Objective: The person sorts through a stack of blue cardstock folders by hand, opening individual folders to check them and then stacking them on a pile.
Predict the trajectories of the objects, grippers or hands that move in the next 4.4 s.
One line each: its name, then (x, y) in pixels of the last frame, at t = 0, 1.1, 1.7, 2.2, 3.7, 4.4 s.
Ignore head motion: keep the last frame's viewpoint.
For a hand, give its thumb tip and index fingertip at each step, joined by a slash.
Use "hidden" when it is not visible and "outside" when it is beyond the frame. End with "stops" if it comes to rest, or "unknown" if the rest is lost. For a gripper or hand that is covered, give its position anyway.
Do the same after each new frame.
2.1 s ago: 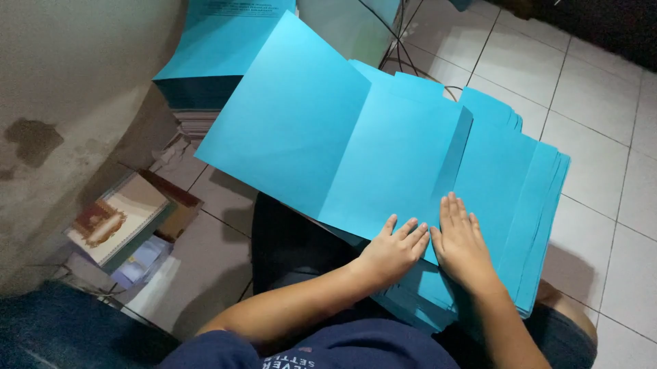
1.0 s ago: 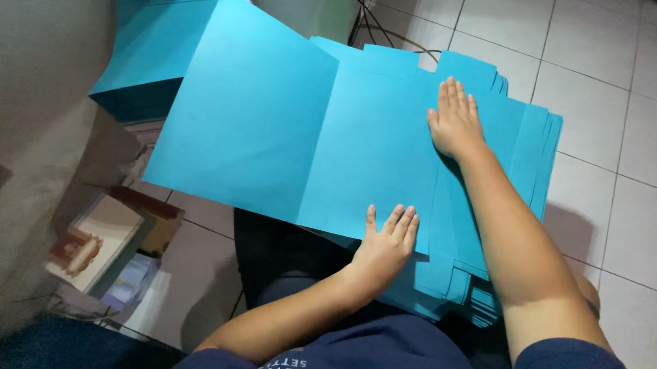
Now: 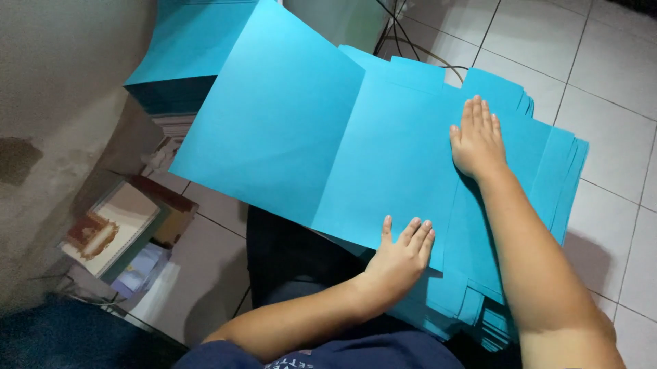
blue cardstock folder: (334, 144) (488, 248) (425, 176) (432, 170) (428, 172) (436, 178)
left hand: (413, 259)/(434, 232) (434, 292)/(452, 294) (362, 153)/(340, 113) (394, 152)/(386, 120) (377, 178)/(357, 144) (419, 144)/(414, 119)
right hand: (454, 125)/(470, 101) (605, 240)/(592, 228) (501, 191)/(520, 173) (461, 159)/(474, 134) (466, 152)/(489, 128) (421, 146)/(434, 119)

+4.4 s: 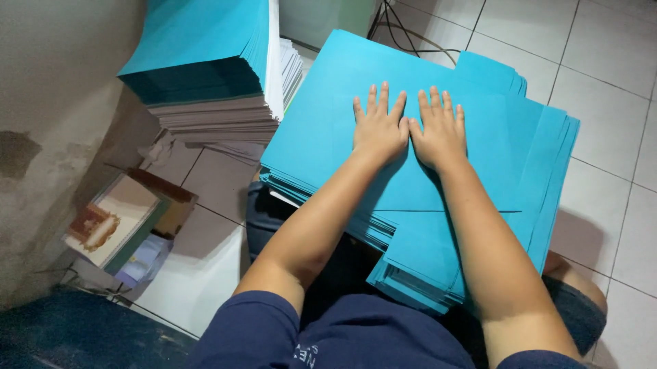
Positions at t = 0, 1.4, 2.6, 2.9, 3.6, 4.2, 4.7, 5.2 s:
blue cardstock folder: (426, 154) (408, 152) (366, 108) (292, 51) (195, 24) (203, 20) (198, 5) (198, 5)
blue cardstock folder: (406, 77) (406, 77) (406, 77) (406, 77) (406, 77) (406, 77) (406, 77) (426, 166)
left hand: (407, 120)/(403, 95) (376, 112)/(366, 86) (289, 171)/(300, 156) (211, 108)/(192, 94) (162, 71)/(158, 50) (166, 70)/(128, 53) (403, 242)/(416, 205) (387, 270)/(413, 225)
right hand: (411, 122)/(422, 94) (434, 118)/(448, 95) (465, 159)/(484, 98) (349, 159)/(349, 111) (254, 61)/(263, 44) (252, 66)/(261, 45) (424, 222)/(422, 200) (416, 290)/(422, 228)

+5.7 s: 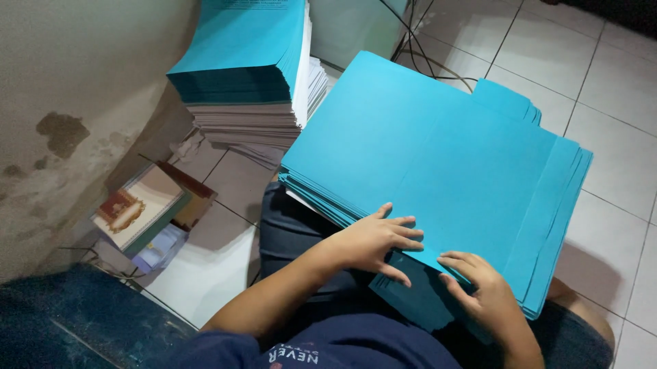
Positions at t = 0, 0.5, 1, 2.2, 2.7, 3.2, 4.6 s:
blue cardstock folder: (431, 174) (429, 158) (431, 158) (414, 147) (401, 143) (401, 140) (391, 141)
left hand: (403, 288)/(422, 250) (432, 221)/(433, 213) (427, 217)/(429, 214) (407, 185)/(358, 153) (418, 215)/(440, 198) (414, 223)/(426, 193) (440, 242)/(455, 222)
right hand: (442, 277)/(435, 261) (476, 235)/(473, 237) (433, 236)/(453, 204) (429, 234)/(425, 213) (413, 234)/(421, 205) (418, 219)/(431, 192) (459, 244)/(460, 222)

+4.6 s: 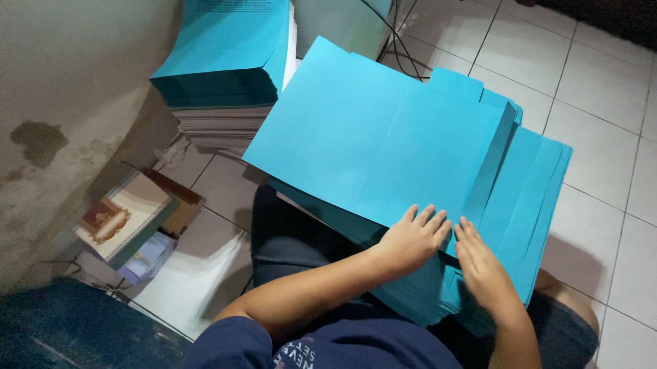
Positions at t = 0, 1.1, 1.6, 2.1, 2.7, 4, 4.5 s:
blue cardstock folder: (385, 144) (382, 149) (383, 149) (383, 150) (381, 147) (428, 162) (420, 165)
left hand: (436, 242)/(450, 221) (434, 252)/(457, 240) (434, 253)/(458, 238) (434, 253)/(456, 238) (435, 251)/(460, 236) (349, 123)/(344, 108) (431, 220)/(428, 183)
right hand: (455, 244)/(454, 222) (460, 210)/(479, 185) (466, 198)/(486, 176) (472, 183)/(491, 163) (487, 141)/(504, 123) (504, 176)/(526, 158) (437, 186)/(442, 160)

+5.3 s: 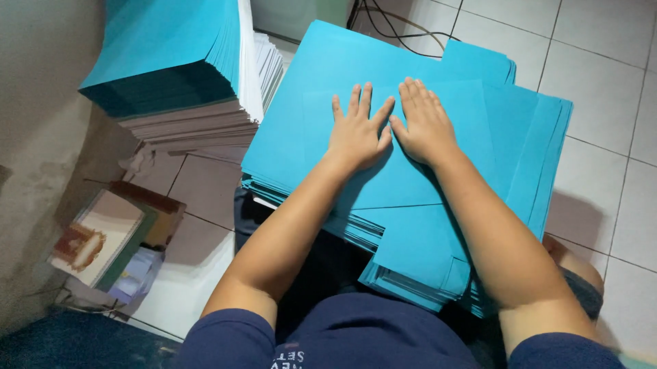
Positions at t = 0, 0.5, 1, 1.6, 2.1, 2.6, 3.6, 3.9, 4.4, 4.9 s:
blue cardstock folder: (398, 147) (397, 114) (395, 140) (397, 156) (405, 146) (432, 163) (196, 50) (187, 29) (186, 33) (192, 1)
left hand: (389, 130)/(392, 100) (356, 149)/(336, 116) (334, 125)/(327, 97) (331, 136)/(312, 108) (374, 200)/(361, 165) (353, 221)/(353, 191) (77, 53)/(79, 94) (135, 73)/(138, 64) (164, 81)/(124, 59) (159, 84)/(118, 71)
right hand: (391, 120)/(402, 87) (445, 147)/(466, 112) (424, 144)/(436, 108) (454, 140)/(471, 111) (468, 172)/(509, 147) (532, 153)/(534, 144) (269, 98)/(269, 40) (255, 72)/(260, 44) (246, 58)/(253, 36) (269, 74)/(280, 20)

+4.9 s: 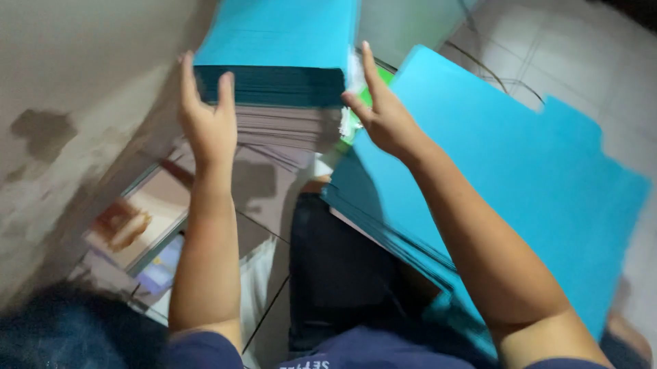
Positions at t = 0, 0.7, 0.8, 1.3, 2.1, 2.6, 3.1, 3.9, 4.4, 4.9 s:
blue cardstock folder: (493, 184) (493, 184) (493, 184) (501, 179) (478, 184) (472, 178) (471, 183) (452, 152) (424, 144) (423, 140)
left hand: (226, 76)/(189, 55) (438, 269)/(462, 232) (442, 270)/(458, 239) (464, 276)/(464, 260) (451, 251)/(455, 245) (455, 249)/(470, 234) (448, 263)/(468, 236) (503, 255)/(500, 257) (423, 243)/(443, 226) (427, 235)/(446, 218)
right hand: (344, 94)/(366, 43) (469, 287)/(486, 256) (471, 287)/(488, 256) (488, 298)/(490, 280) (487, 289)/(496, 258) (459, 248)/(482, 221) (457, 247)/(482, 218) (486, 255)/(487, 225) (459, 246)/(476, 214) (445, 224)/(470, 196)

